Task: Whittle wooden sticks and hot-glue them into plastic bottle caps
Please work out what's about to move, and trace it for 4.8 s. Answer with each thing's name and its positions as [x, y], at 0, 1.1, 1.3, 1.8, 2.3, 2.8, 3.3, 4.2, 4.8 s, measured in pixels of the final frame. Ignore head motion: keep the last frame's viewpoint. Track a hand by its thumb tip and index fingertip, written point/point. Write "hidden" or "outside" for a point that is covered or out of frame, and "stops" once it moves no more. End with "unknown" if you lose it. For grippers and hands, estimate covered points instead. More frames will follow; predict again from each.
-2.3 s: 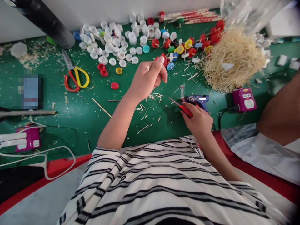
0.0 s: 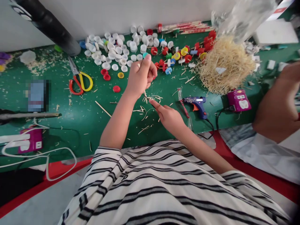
thin wooden stick: [145, 93] [144, 95] [144, 96] [146, 100] [145, 96] [144, 94] [145, 96] [146, 98] [146, 99]
red and black utility knife: [155, 104] [156, 110] [157, 110] [159, 102] [157, 101] [157, 107] [157, 111] [156, 104] [156, 110]
left hand: [149, 45]/[154, 76] [141, 40]/[148, 70] [146, 44]/[149, 69] [151, 56]/[152, 70] [152, 52]/[152, 71] [149, 45]/[152, 67] [152, 47]/[154, 68] [154, 48]/[152, 72] [154, 48]/[152, 73]
right hand: [159, 111]/[151, 100] [159, 111]/[152, 103] [160, 113]/[153, 105] [161, 103]/[154, 94] [159, 105]/[153, 95] [160, 111]/[154, 103] [162, 114]/[155, 106] [160, 108]/[152, 98] [160, 113]/[151, 105]

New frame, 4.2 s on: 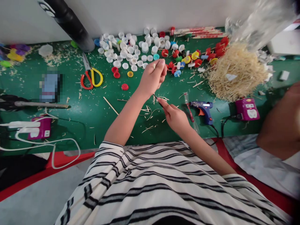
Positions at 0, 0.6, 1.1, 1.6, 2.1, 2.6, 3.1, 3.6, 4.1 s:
red and black utility knife: [162, 105] [161, 112] [164, 105] [162, 110] [166, 117] [194, 114] [192, 111] [194, 108] [198, 109]
red and clear plastic wrapper: [190, 111] [190, 111] [190, 111] [190, 111] [190, 111] [190, 111] [192, 104] [186, 107] [187, 106]
right hand: [166, 110]/[158, 99] [165, 114]/[157, 106] [168, 107]/[159, 97] [165, 111]/[158, 103] [167, 117]/[161, 106] [191, 120]/[196, 119] [190, 114]/[192, 114] [192, 112]/[193, 113] [193, 113]/[195, 106]

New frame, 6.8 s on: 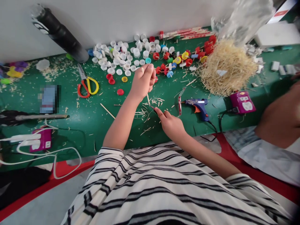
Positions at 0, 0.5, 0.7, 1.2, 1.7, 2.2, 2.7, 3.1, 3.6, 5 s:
red and black utility knife: [157, 113] [158, 114] [158, 116] [158, 105] [158, 111] [178, 117] [186, 110] [251, 60] [265, 73] [158, 104]
red and clear plastic wrapper: [180, 103] [180, 103] [180, 103] [180, 103] [180, 103] [180, 103] [180, 104] [243, 62] [231, 69] [231, 69]
left hand: [153, 56]/[153, 77] [156, 58]/[154, 76] [156, 58]/[154, 76] [155, 56]/[154, 76] [152, 56]/[149, 75] [155, 58]/[151, 75] [156, 59]/[151, 77] [156, 57]/[150, 77] [155, 56]/[153, 78] [152, 59]/[148, 68]
right hand: [164, 119]/[156, 109] [164, 121]/[156, 111] [166, 123]/[156, 111] [166, 111]/[153, 101] [164, 118]/[155, 108] [177, 119]/[178, 106] [186, 114]/[187, 113] [239, 73]/[241, 78] [246, 85]/[247, 80] [163, 107]/[152, 99]

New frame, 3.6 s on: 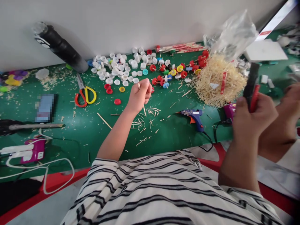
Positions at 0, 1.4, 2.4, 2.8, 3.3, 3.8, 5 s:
red and black utility knife: [253, 89] [154, 114] [154, 116] [153, 116] [155, 121] [155, 116] [155, 113]
left hand: [150, 74]/[148, 92] [146, 76]/[143, 83] [158, 80]/[151, 90] [153, 75]/[146, 84] [146, 75]/[142, 81] [149, 75]/[142, 81] [154, 78]/[146, 85]
right hand: [236, 100]/[237, 95] [159, 117]/[148, 110] [160, 121]/[152, 113] [160, 122]/[152, 113] [162, 128]/[156, 120] [161, 121]/[154, 113] [160, 118]/[152, 111]

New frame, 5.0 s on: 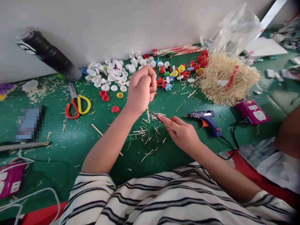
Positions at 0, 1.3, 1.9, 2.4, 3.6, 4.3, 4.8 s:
red and black utility knife: [160, 119] [158, 118] [162, 125] [156, 118] [158, 122] [160, 129] [162, 131]
left hand: [159, 74]/[150, 83] [162, 76]/[152, 84] [161, 76]/[153, 85] [156, 79]/[151, 85] [153, 79]/[147, 84] [150, 78]/[144, 83] [147, 79]/[145, 81]
right hand: [168, 124]/[157, 116] [166, 125]/[155, 115] [170, 133]/[161, 122] [164, 124]/[153, 114] [166, 128]/[157, 119] [168, 133]/[158, 126] [168, 136]/[160, 127]

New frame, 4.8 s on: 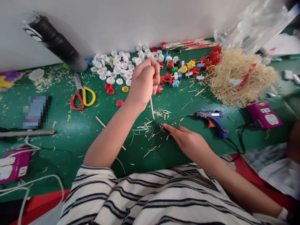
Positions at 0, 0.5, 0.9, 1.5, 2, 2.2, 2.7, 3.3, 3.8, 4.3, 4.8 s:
thin wooden stick: [152, 107] [154, 114] [154, 115] [152, 109] [154, 113] [154, 115] [152, 109] [153, 113] stops
red and black utility knife: [166, 128] [167, 122] [166, 115] [163, 127] [164, 116] [165, 118] [165, 124] [167, 119] [165, 117] [164, 123] [165, 129]
left hand: [157, 72]/[155, 74] [177, 59]/[166, 80] [175, 65]/[164, 78] [167, 55]/[155, 73] [173, 57]/[163, 78] [172, 56]/[164, 78] [165, 56]/[156, 73] [171, 60]/[163, 76] [173, 60]/[162, 77] [172, 59]/[161, 76] [170, 63]/[161, 77]
right hand: [172, 134]/[164, 124] [176, 128]/[166, 119] [173, 122]/[164, 112] [170, 131]/[162, 123] [172, 122]/[163, 112] [173, 125]/[164, 114] [173, 131]/[164, 122] [173, 125]/[164, 115] [172, 123]/[162, 112] [170, 129]/[162, 119] [173, 134]/[163, 124]

